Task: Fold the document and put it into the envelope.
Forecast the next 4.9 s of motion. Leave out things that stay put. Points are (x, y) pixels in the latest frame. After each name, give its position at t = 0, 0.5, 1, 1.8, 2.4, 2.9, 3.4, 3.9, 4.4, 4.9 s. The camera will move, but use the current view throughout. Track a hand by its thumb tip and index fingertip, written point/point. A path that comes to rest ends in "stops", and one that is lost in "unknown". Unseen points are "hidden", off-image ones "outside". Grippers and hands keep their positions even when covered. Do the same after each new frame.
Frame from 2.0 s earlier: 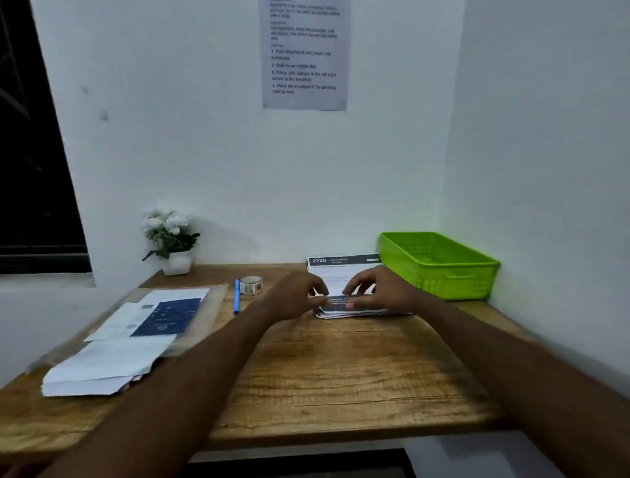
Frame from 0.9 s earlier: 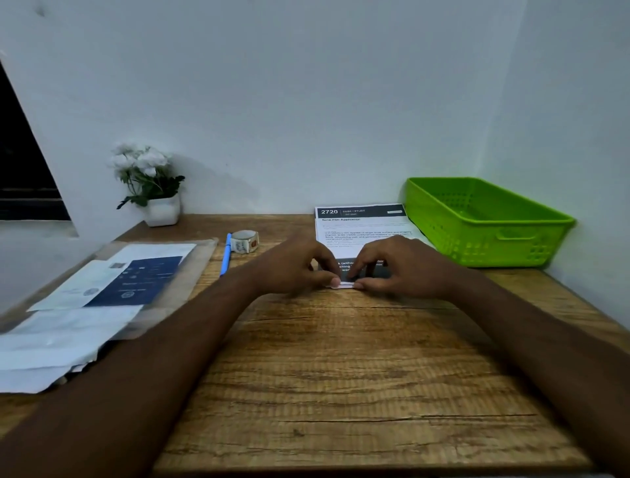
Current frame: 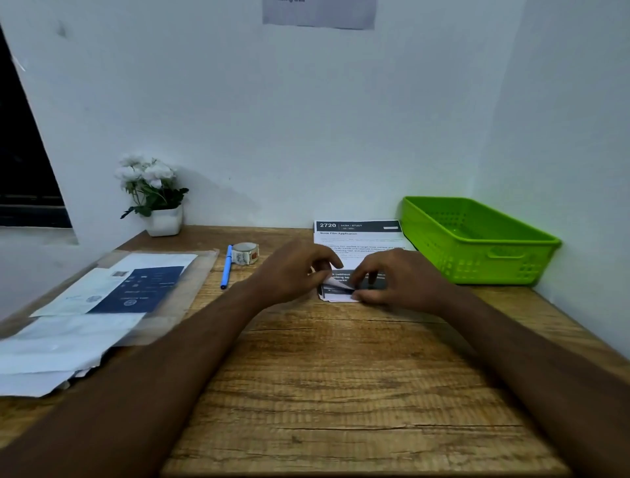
printed paper document: (362, 250) (359, 247) (328, 331) (333, 317) (336, 316) (337, 316) (335, 319) (338, 335) stops
left hand: (329, 270)/(341, 263) (292, 258)/(302, 241) (230, 420)/(240, 408) (274, 275)/(267, 268) (294, 271)/(281, 273) (278, 284)/(266, 269) (261, 281)/(266, 278) (286, 274)/(276, 279) (293, 299)/(283, 278) (296, 300)/(285, 277)
right hand: (350, 295)/(350, 285) (427, 259)/(424, 252) (439, 409)/(426, 403) (366, 261)/(386, 267) (359, 272)/(377, 239) (368, 279)/(384, 224) (385, 279)/(381, 270) (404, 282)/(377, 287) (371, 307)/(365, 282) (372, 306)/(364, 270)

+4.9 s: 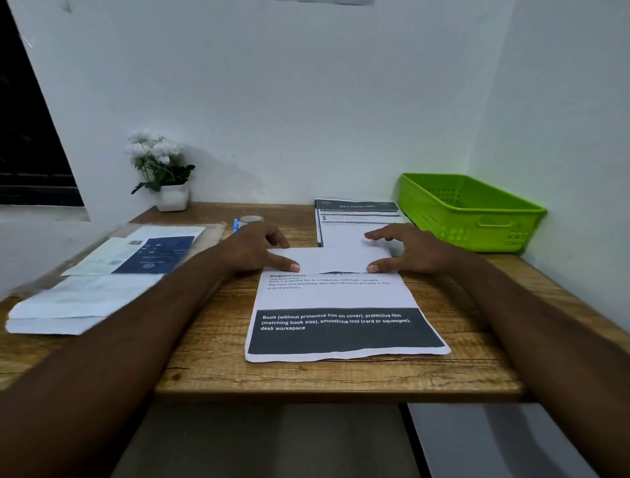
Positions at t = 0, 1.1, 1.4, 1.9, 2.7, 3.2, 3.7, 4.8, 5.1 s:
printed paper document: (340, 299) (335, 292) (336, 294) (338, 310) (340, 313) (341, 312) (332, 275) (329, 305) (328, 315)
left hand: (299, 265)/(288, 245) (295, 257)/(284, 238) (292, 272)/(273, 253) (281, 278)/(279, 279) (285, 292)/(278, 272) (293, 298)/(287, 274) (297, 262)/(278, 252) (314, 307)/(320, 286) (314, 316)/(317, 301)
right hand: (369, 266)/(362, 238) (370, 266)/(367, 216) (374, 260)/(384, 244) (377, 282)/(379, 272) (365, 279)/(370, 281) (367, 305)/(346, 272) (354, 271)/(360, 250) (368, 328)/(353, 290) (331, 325)/(312, 297)

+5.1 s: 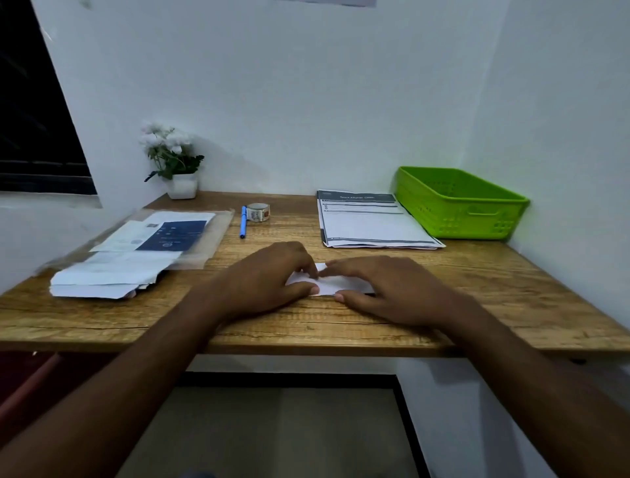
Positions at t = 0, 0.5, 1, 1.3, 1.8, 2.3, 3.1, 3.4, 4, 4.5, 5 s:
white envelope: (118, 267) (118, 267) (118, 267) (118, 267) (118, 267) (100, 271) (102, 264) (110, 271) (206, 197) (271, 227) (286, 232)
left hand: (319, 287)/(322, 276) (274, 282)/(282, 274) (271, 288)/(276, 268) (216, 294)/(225, 270) (89, 300)/(81, 269) (87, 292)/(79, 260) (74, 282)/(78, 264) (72, 289)/(83, 277) (181, 165)/(182, 164) (324, 193)/(316, 185) (330, 260)/(328, 182)
right hand: (334, 293)/(318, 271) (385, 294)/(384, 284) (400, 288)/(395, 276) (349, 260)/(346, 261) (164, 277)/(153, 266) (144, 279)/(142, 278) (147, 255)/(142, 257) (157, 259)/(156, 259) (302, 190)/(301, 188) (356, 216)/(348, 208) (354, 216)/(349, 206)

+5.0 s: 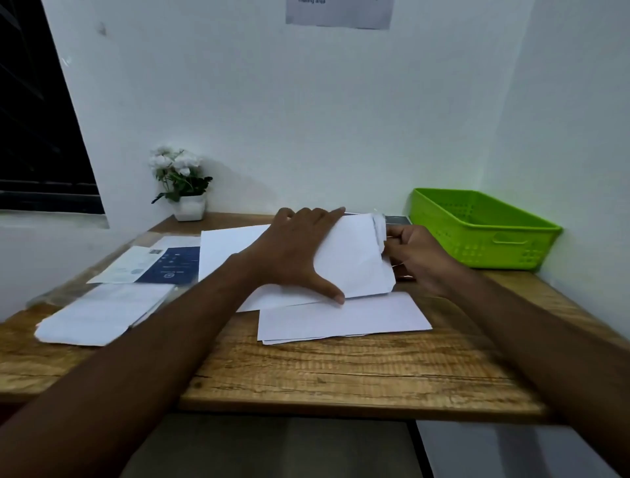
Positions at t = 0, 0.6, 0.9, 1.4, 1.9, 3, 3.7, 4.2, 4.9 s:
printed paper document: (342, 318) (342, 318) (342, 318) (348, 310) (382, 231) (388, 269) (380, 248) (376, 246) hidden
white envelope: (295, 262) (302, 255) (300, 253) (244, 233) (231, 229) (269, 254) (270, 250) (273, 252) (291, 253)
left hand: (343, 295)/(341, 208) (346, 299)/(351, 203) (342, 287)/(352, 199) (291, 263)/(288, 187) (278, 260)/(272, 181) (314, 297)/(330, 214) (316, 282)/(317, 204) (320, 288)/(321, 206) (337, 294)/(337, 206)
right hand: (369, 245)/(363, 234) (362, 262)/(361, 243) (366, 258)/(366, 249) (360, 314)/(357, 293) (399, 238)/(403, 237) (407, 261)/(411, 240) (410, 228)/(405, 245) (399, 247)/(402, 239) (374, 257)/(376, 256)

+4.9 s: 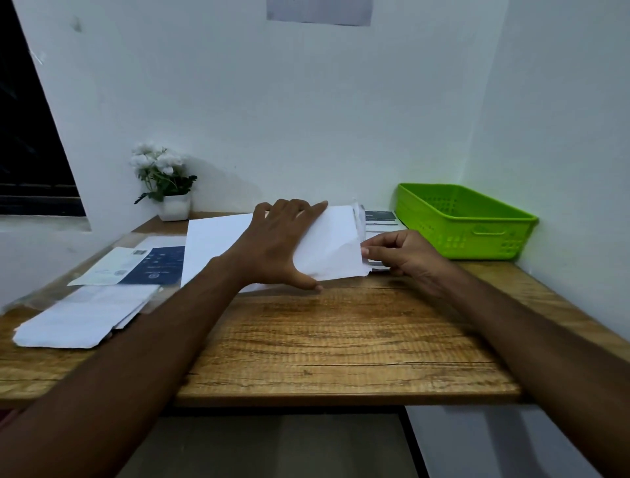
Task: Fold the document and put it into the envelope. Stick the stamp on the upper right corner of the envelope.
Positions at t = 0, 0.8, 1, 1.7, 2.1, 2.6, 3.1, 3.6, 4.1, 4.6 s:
white envelope: (276, 248) (284, 243) (287, 243) (288, 244) (292, 249) (309, 230) (326, 212) (347, 196) (341, 277) (337, 305)
left hand: (323, 288)/(321, 202) (333, 277)/(332, 199) (334, 276)/(340, 208) (343, 284)/(333, 195) (375, 214)/(354, 192) (376, 165)/(365, 162) (347, 101)/(362, 93) (295, 99)/(297, 95) (247, 279)/(246, 275) (260, 295)/(270, 287)
right hand: (359, 251)/(361, 249) (371, 221)/(369, 227) (370, 223)/(363, 226) (362, 231)/(360, 229) (364, 232)/(367, 231) (388, 206)/(384, 209) (404, 118)/(402, 122) (391, 235)/(387, 220) (429, 296)/(420, 278) (414, 339)/(407, 324)

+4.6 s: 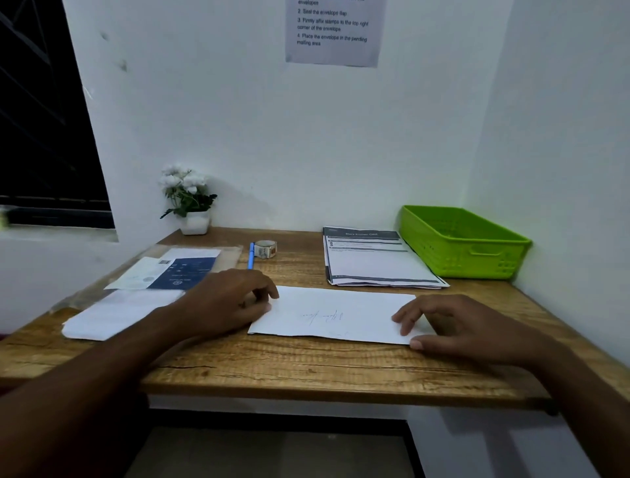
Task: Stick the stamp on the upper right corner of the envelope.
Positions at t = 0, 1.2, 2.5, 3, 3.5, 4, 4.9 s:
roll of stamps: (265, 248) (270, 246) (314, 251) (316, 254) (316, 253) (313, 253) (275, 247)
small postage stamp: hidden hidden (318, 254) (319, 257) (320, 256) (334, 235) (330, 242)
left hand: (271, 303)/(280, 296) (279, 255)/(275, 234) (321, 271)/(319, 240) (320, 274)/(324, 242) (317, 273)/(326, 243) (313, 271)/(322, 230) (265, 254)/(280, 230)
right hand: (407, 345)/(402, 332) (330, 273)/(326, 273) (321, 253)/(321, 244) (325, 247)/(325, 247) (329, 248)/(332, 251) (342, 233)/(343, 236) (334, 249)/(333, 234)

